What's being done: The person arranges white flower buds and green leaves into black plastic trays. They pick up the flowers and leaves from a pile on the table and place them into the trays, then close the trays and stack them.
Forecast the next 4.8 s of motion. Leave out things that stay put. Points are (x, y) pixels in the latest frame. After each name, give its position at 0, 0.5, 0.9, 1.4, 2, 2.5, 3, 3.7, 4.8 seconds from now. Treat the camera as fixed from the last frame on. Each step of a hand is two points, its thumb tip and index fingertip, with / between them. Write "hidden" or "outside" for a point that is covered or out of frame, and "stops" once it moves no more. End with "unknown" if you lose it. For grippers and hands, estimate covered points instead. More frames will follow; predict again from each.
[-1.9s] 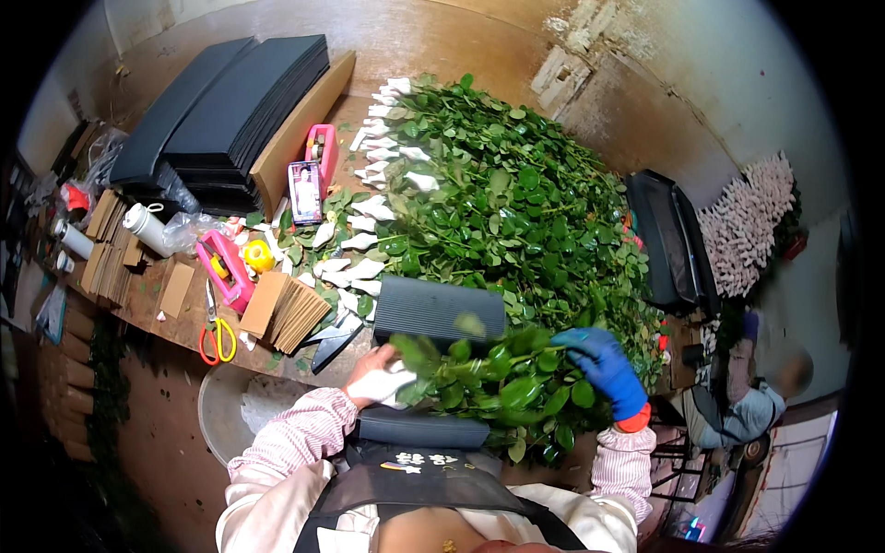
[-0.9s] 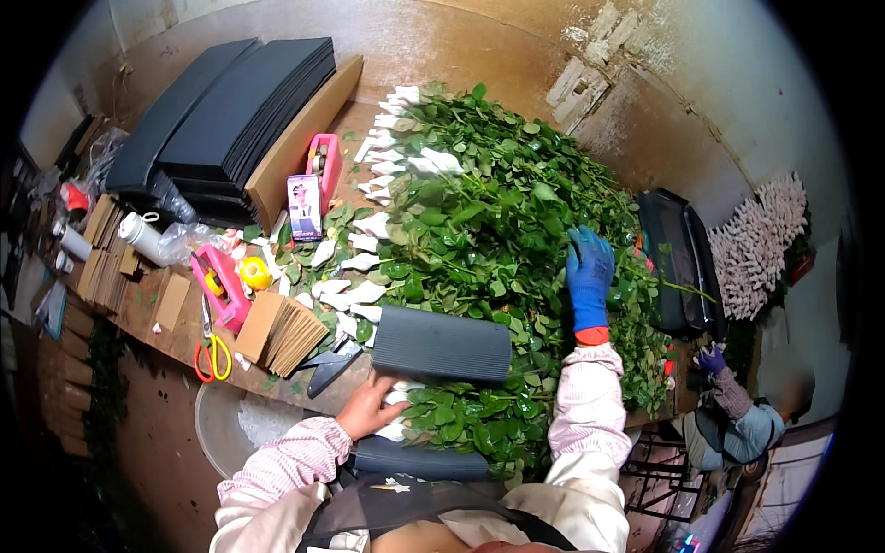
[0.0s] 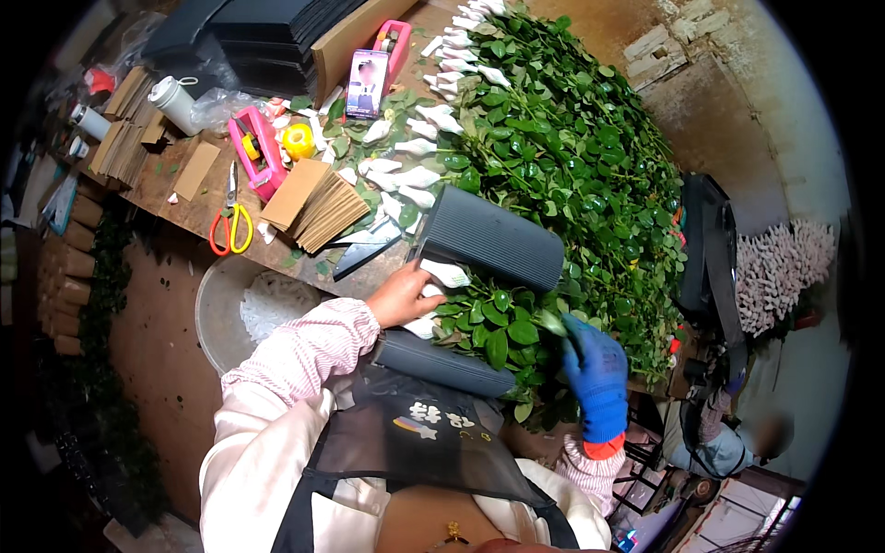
leafy rose stem with large bud: (523, 304) (505, 296) (502, 292) (502, 292) (501, 295) (501, 295) (493, 295) stops
white mesh bud sleeves: hidden (432, 274) (392, 267) (419, 274) (374, 298) (370, 309) (350, 291) (377, 334) hidden
left hand: (441, 300)/(442, 280) (438, 274)/(436, 268) (403, 259)/(397, 259) (436, 271)/(429, 277) (393, 272)/(384, 275) (393, 291)/(384, 294) (364, 284)/(356, 292) (403, 321)/(396, 328) (416, 336)/(420, 274)
right hand: (558, 351)/(563, 317) (474, 296)/(487, 294) (471, 299)/(481, 286) (473, 296)/(487, 293) (467, 311)/(485, 290) (460, 320)/(483, 296) (455, 323)/(478, 290) (443, 339)/(450, 335) (441, 328)/(451, 321)

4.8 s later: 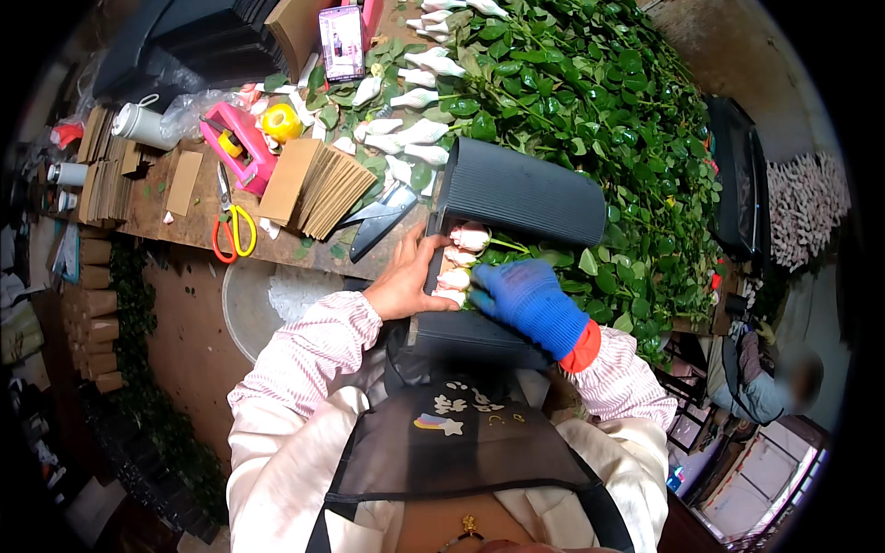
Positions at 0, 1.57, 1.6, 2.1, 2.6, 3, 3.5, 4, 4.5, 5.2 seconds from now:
black corrugated wrapping sheet: (509, 232) (509, 232) (509, 232) (509, 232) (509, 232) (509, 232) (509, 232) (509, 232) (509, 232) (497, 277)
left hand: (450, 307)/(444, 238) (462, 273)/(454, 253) (461, 273)/(454, 252) (459, 272)/(444, 238) (460, 256)/(454, 223) (460, 254)/(450, 231) (460, 258)/(448, 237) (458, 259)/(448, 238) (460, 255)/(447, 230) (444, 262)/(452, 246)
right hand: (477, 295)/(486, 284) (492, 269)/(496, 258) (489, 267)/(494, 257) (479, 255)/(488, 250) (479, 266)/(486, 256) (486, 246)/(495, 239) (478, 240)/(481, 230) (470, 251)/(477, 246) (602, 219)/(598, 202) (498, 302)/(496, 266)

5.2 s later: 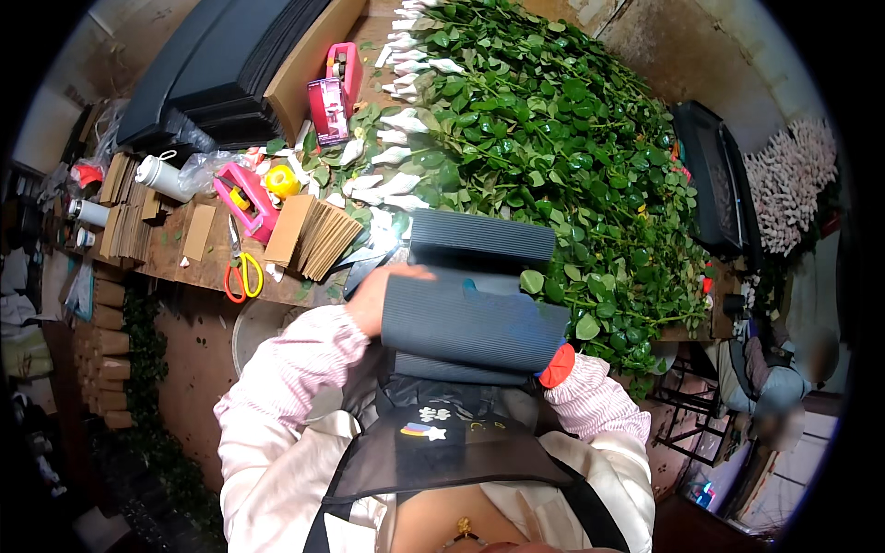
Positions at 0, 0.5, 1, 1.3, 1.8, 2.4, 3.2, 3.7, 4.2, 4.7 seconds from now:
black corrugated wrapping sheet: (473, 304) (477, 293) (490, 258) (490, 259) (489, 284) (473, 290) (477, 305) (476, 295) (478, 295) (473, 312)
small brown cardboard piece: (289, 229) (289, 229) (289, 234) (295, 233) (450, 301) (438, 298) (440, 301) (442, 300) (443, 301) (440, 316)
leafy rose stem with white sleeve: hidden hidden hidden hidden hidden hidden (535, 157) (526, 79) (548, 188) (502, 269)
left hand: (424, 294)/(431, 280) (461, 331)/(480, 282) (468, 322)/(488, 285) (468, 327)/(487, 289) (450, 323)/(464, 288) (435, 316)/(432, 307) (433, 320)/(439, 304) (437, 321)/(440, 302) (434, 317)/(440, 301) (423, 329)/(429, 297)
right hand: (476, 327)/(471, 295) (460, 364)/(446, 330) (299, 245)/(284, 234) (320, 250)/(309, 242) (462, 312)/(466, 309) (481, 284)/(477, 270) (563, 210)/(554, 195) (579, 137)/(582, 121) (597, 194)/(594, 173) (536, 268)/(524, 250)

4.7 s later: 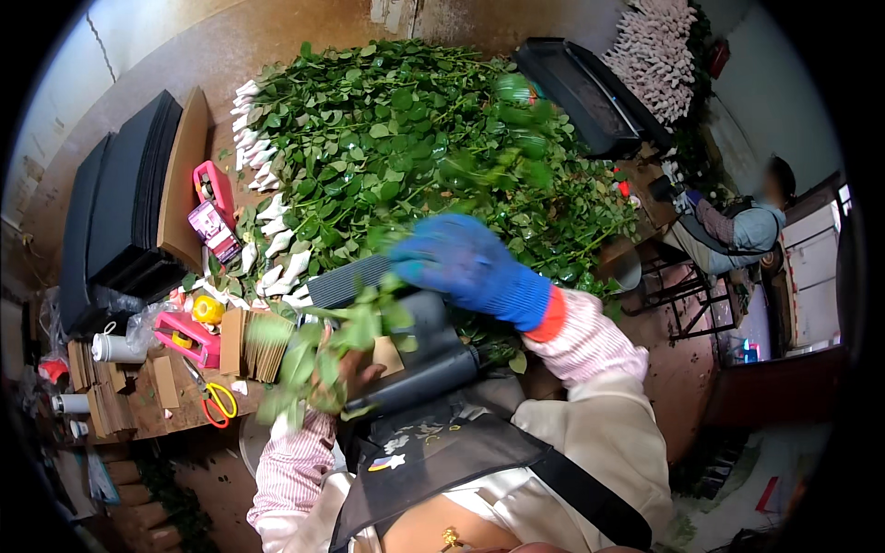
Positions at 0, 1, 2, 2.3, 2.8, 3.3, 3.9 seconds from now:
black corrugated wrapping sheet: (412, 339) (394, 329) stops
small brown cardboard piece: (384, 357) (371, 334) stops
leafy rose stem with white sleeve: (387, 297) (477, 339) (453, 332) stops
long rose stem with white sleeve: hidden hidden (387, 182) (381, 192) (355, 133) (374, 193) (373, 196)
left hand: (378, 375)/(368, 346) (379, 383)/(378, 362) (391, 381)/(388, 365) stops
right hand: (420, 279)/(399, 272) (511, 331)/(507, 319) (446, 266)/(449, 258) (426, 194)/(418, 177) (420, 105)/(403, 96) (418, 188)/(396, 175) (433, 209)/(419, 184)

